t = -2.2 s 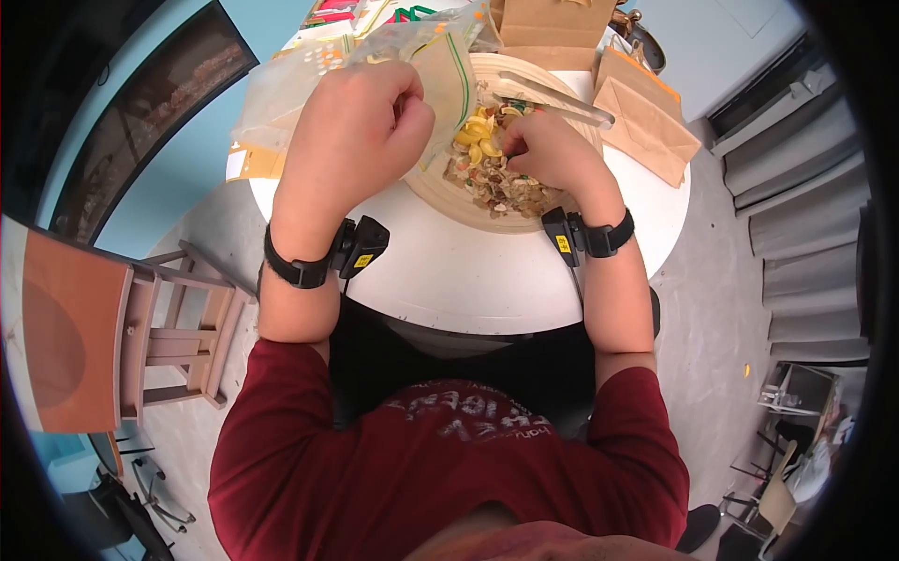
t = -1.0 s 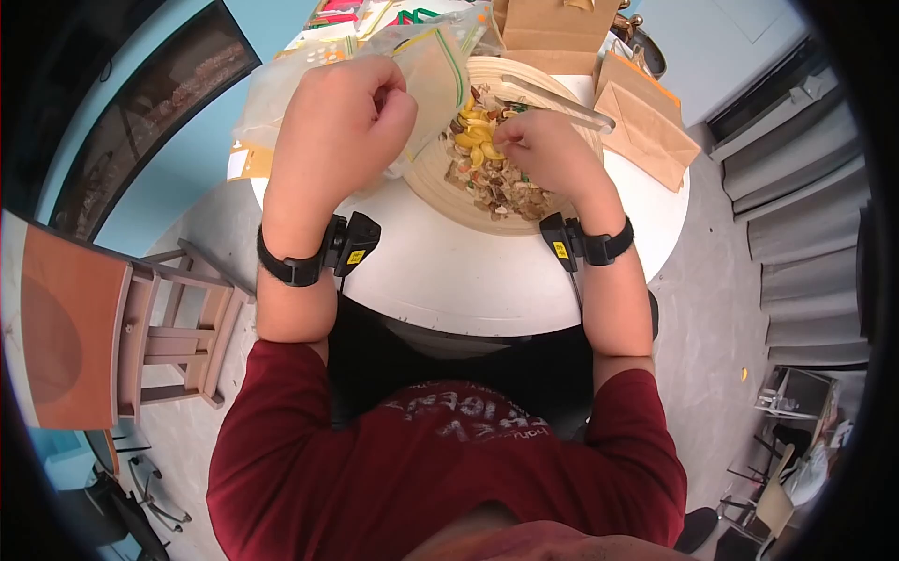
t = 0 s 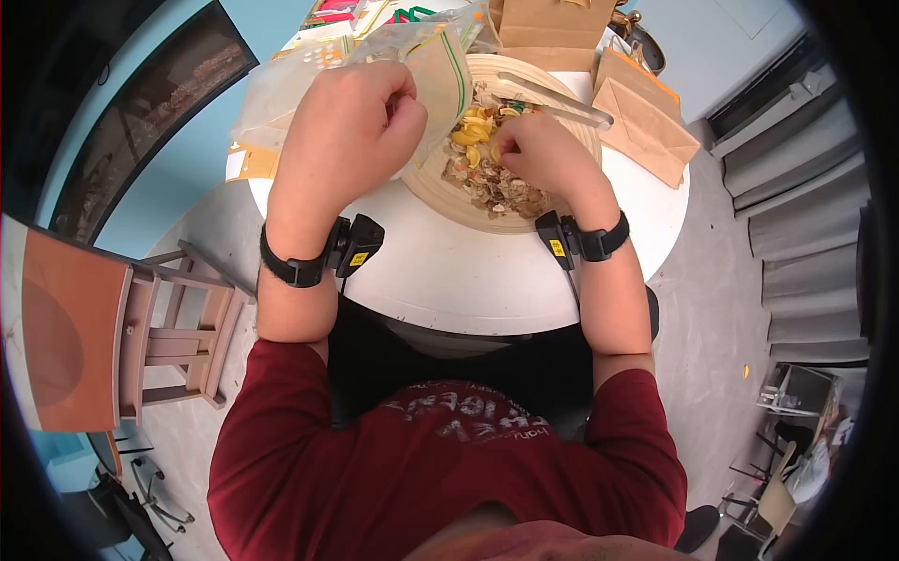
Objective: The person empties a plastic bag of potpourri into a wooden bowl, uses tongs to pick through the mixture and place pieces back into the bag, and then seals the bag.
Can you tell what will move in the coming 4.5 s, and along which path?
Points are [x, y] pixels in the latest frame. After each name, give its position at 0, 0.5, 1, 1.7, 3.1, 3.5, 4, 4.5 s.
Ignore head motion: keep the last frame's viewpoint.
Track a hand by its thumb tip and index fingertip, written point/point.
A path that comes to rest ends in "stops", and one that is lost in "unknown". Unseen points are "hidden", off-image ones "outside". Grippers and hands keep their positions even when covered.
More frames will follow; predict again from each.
clear zip bag with green seal: [428, 87] [431, 87] [442, 92] [430, 89] [434, 92] [393, 83] [379, 92] [390, 92]
right hand: [510, 155]/[508, 152] [511, 156]/[506, 147] [529, 89]/[552, 94] [486, 162]/[477, 156] [512, 96]/[505, 73] [529, 127]/[520, 110] [511, 131]/[510, 120] [527, 101]/[534, 99]

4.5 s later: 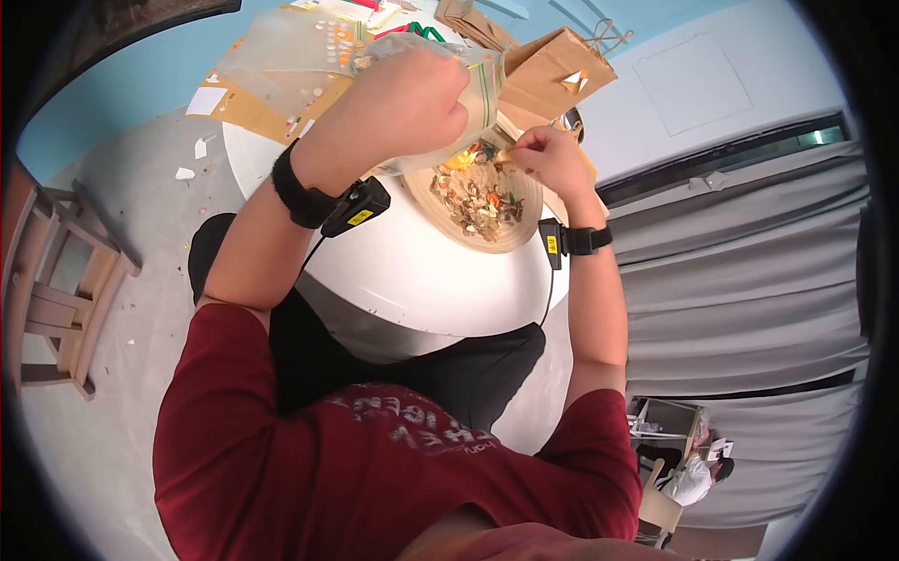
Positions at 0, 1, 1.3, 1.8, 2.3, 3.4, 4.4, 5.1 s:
clear zip bag with green seal: [472, 112] [446, 96] [444, 100] [449, 113] [458, 116] [454, 126] [461, 131] [459, 133]
metal tongs: [506, 133] [507, 134] [501, 136] [523, 161] [522, 154] [499, 134] [496, 139] [496, 148]
left hand: [444, 100]/[431, 101] [429, 70]/[421, 74] [429, 65]/[420, 69] [439, 78]/[429, 82] [441, 93]/[430, 95] [456, 110]/[447, 101] [456, 113]/[451, 106] [449, 122]/[448, 115]
right hand: [516, 153]/[520, 152] [512, 151]/[520, 140] [516, 159]/[525, 150] [533, 178]/[540, 173] [537, 167]/[539, 160] [523, 160]/[523, 152] [524, 170]/[531, 154] [521, 172]/[521, 159]

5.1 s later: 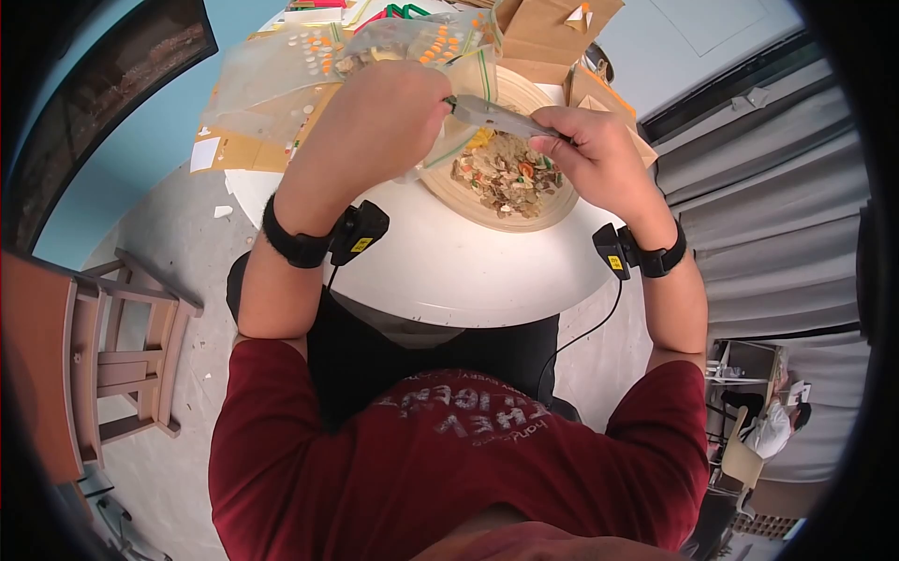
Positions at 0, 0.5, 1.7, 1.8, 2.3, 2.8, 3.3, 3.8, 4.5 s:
clear zip bag with green seal: [452, 115] [432, 88] [445, 95] [436, 91] [424, 88] [434, 94] [435, 95] [437, 98] [428, 95]
metal tongs: [503, 118] [553, 108] [532, 82] [547, 80] [544, 120] [552, 121] [545, 119] [544, 129] [531, 103]
left hand: [436, 107]/[433, 98] [405, 69]/[409, 57] [418, 79]/[418, 71] [410, 71]/[408, 64] [393, 57]/[389, 54] [409, 66]/[405, 64] [407, 67]/[404, 66] [408, 71]/[404, 69] [397, 63]/[395, 64]
right hand: [538, 140]/[535, 125] [567, 130]/[580, 122] [544, 114]/[556, 107] [554, 114]/[567, 108] [558, 140]/[567, 135] [566, 137]/[579, 134] [560, 138]/[569, 137] [559, 144]/[567, 147] [544, 123]/[558, 121]

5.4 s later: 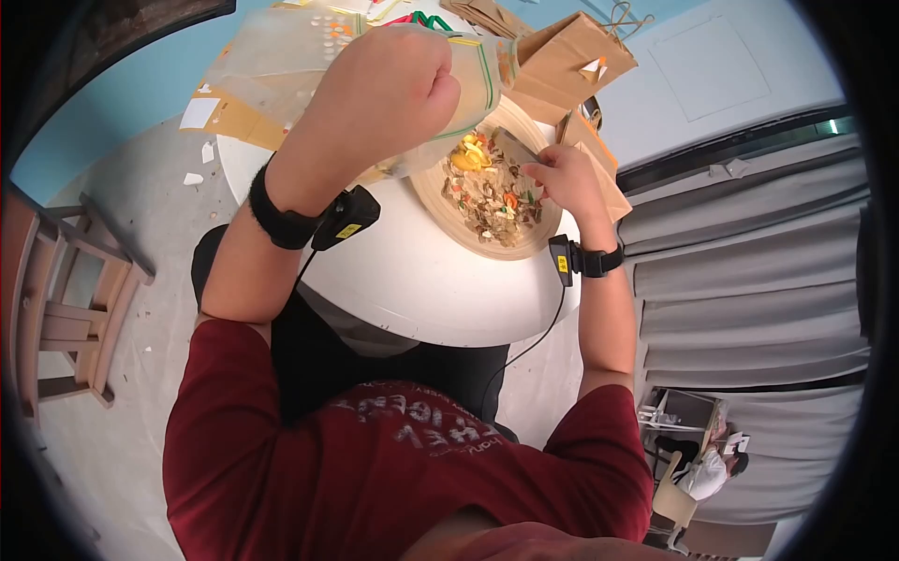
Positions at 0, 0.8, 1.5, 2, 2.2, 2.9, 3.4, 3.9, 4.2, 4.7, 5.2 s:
clear zip bag with green seal: [458, 112] [461, 112] [444, 102] [442, 99] [434, 88] [422, 87] [410, 84] [407, 86] [401, 84] [399, 89] [399, 91]
metal tongs: [517, 150] [532, 104] [515, 120] [540, 98] [509, 143] [514, 156] [483, 159] [471, 135] [476, 129] [476, 129] [472, 136]
left hand: [438, 72]/[432, 72] [440, 73]/[434, 73] [420, 62]/[413, 64] [417, 61]/[410, 64] [404, 53]/[398, 56] [393, 47]/[391, 48] [385, 39]/[385, 36] [385, 39]/[385, 41] [378, 37]/[376, 39] [380, 42]/[377, 50] [382, 38]/[376, 50]
right hand: [527, 169]/[536, 173] [545, 132]/[549, 134] [515, 146]/[522, 152] [542, 131]/[544, 129] [518, 163]/[530, 166] [524, 182]/[541, 178] [500, 179]/[512, 170] [494, 155]/[504, 150] [495, 149]/[503, 143] [493, 149]/[503, 147] [489, 155]/[500, 153]

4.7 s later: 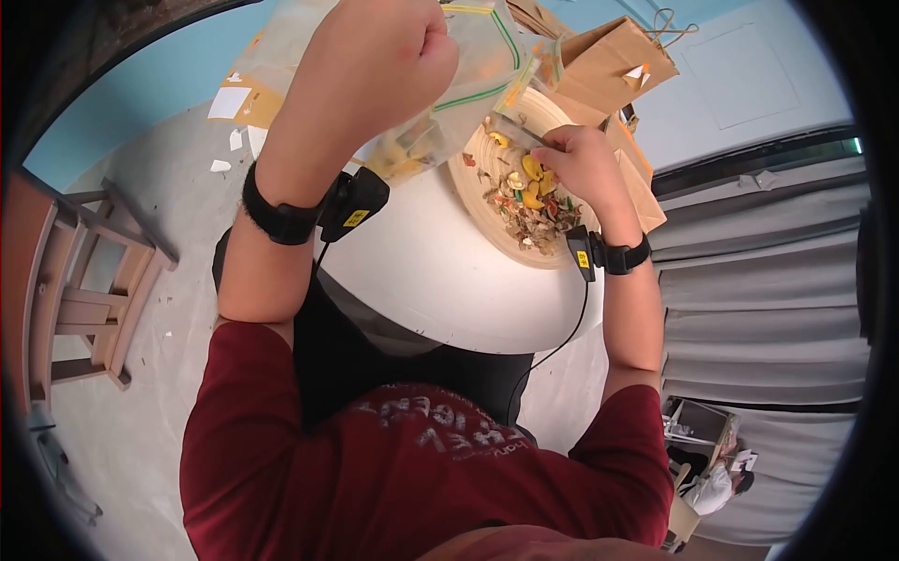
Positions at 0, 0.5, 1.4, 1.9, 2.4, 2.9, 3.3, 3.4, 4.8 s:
clear zip bag with green seal: [452, 90] [453, 93] [461, 98] [460, 98] [463, 97] [479, 102] [476, 91] [475, 91] [483, 104]
metal tongs: [520, 132] [516, 138] [563, 133] [561, 143] [551, 146] [584, 109] [558, 140] [551, 139] [582, 116]
left hand: [433, 39]/[428, 46] [437, 34]/[428, 47] [442, 50]/[435, 55] [442, 52]/[437, 54] [436, 54]/[432, 55] [451, 62]/[443, 65] [445, 59]/[437, 62] [446, 58]/[437, 61] [454, 65]/[448, 69]
right hand: [537, 154]/[547, 152] [533, 160]/[544, 158] [583, 164]/[588, 162] [572, 167]/[585, 165] [564, 167]/[571, 164] [603, 147]/[602, 148] [573, 166]/[581, 162] [567, 163]/[574, 160] [594, 151]/[600, 144]

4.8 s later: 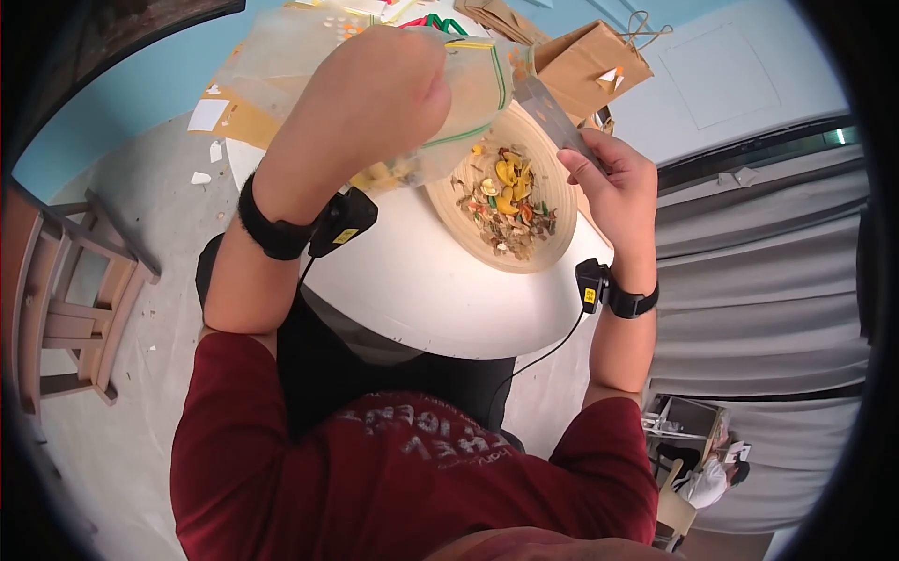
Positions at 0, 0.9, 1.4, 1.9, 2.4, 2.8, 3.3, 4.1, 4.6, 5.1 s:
clear zip bag with green seal: [452, 112] [452, 114] [454, 116] [455, 117] [461, 117] [464, 121] [461, 121] [472, 129] [464, 123] [463, 125]
metal tongs: [553, 121] [555, 166] [543, 150] [540, 145] [535, 149] [574, 110] [547, 190] [572, 142] [525, 212] [531, 213]
left hand: [423, 74]/[417, 79] [422, 71]/[415, 77] [423, 76]/[417, 80] [428, 78]/[421, 83] [433, 81]/[421, 85] [439, 86]/[424, 88] [431, 81]/[423, 85] [447, 99]/[433, 101] [438, 86]/[427, 90] [436, 90]/[427, 93]
right hand: [565, 154]/[572, 147] [572, 190]/[579, 178] [569, 169]/[570, 152] [566, 158]/[562, 139] [567, 163]/[571, 157] [599, 146]/[606, 126] [565, 213]/[570, 203] [574, 176]/[586, 154] [541, 233]/[548, 227] [543, 227]/[550, 225]

